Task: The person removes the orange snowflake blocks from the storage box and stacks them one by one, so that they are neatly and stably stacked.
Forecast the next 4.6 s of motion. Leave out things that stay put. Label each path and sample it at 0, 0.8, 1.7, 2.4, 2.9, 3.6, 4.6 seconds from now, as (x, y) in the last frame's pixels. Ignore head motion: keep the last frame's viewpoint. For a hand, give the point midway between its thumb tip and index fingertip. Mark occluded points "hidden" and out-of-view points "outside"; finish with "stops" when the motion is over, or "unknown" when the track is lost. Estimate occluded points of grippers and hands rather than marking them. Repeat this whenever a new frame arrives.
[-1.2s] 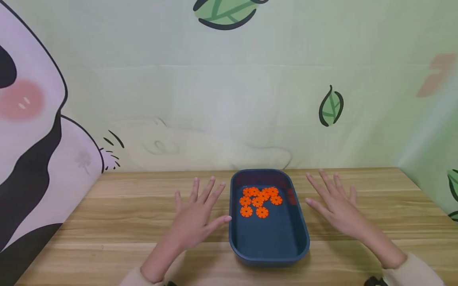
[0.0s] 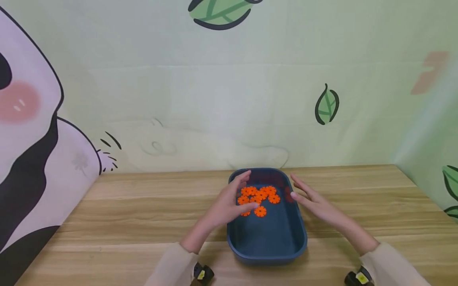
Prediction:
orange snowflake block: (260, 211) (260, 211) (262, 214) (255, 197) (224, 191) (209, 208) (208, 219)
left hand: (251, 184) (260, 201) (259, 209) (256, 197) (229, 189) (214, 206) (211, 215)

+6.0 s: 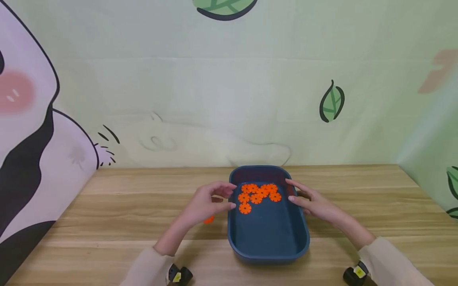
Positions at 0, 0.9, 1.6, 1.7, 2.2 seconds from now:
left hand: (233, 192) (257, 188) (255, 197) (255, 197) (254, 205)

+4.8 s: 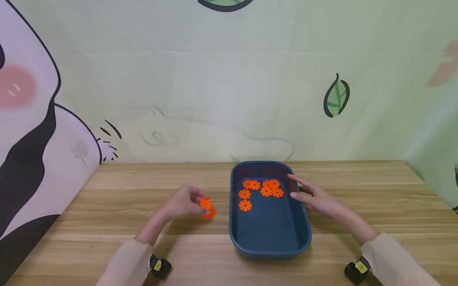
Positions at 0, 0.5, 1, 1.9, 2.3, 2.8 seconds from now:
orange snowflake block: (205, 204) (208, 208) (208, 210) (210, 215) (210, 215) hidden
left hand: (207, 201) (210, 206) (210, 207) (219, 196) (231, 192) (243, 193)

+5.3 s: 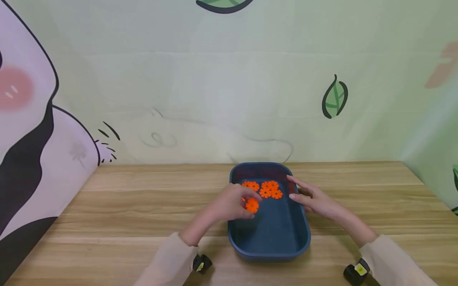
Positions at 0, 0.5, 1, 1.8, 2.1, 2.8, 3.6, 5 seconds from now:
orange snowflake block: (252, 206) (238, 200) (221, 198) (208, 205) (206, 208) (207, 212) (209, 215) (209, 215)
left hand: (252, 204) (240, 198) (226, 196) (212, 202) (210, 205) (211, 209) (211, 204) (248, 181)

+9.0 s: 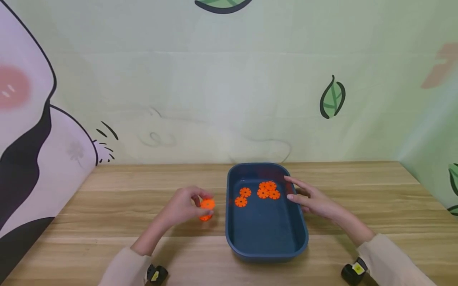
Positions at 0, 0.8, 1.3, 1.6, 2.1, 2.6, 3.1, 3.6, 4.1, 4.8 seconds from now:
left hand: (212, 201) (207, 206) (208, 208) (208, 209) (210, 207) (218, 192) (236, 186) (252, 186) (261, 186) (260, 193)

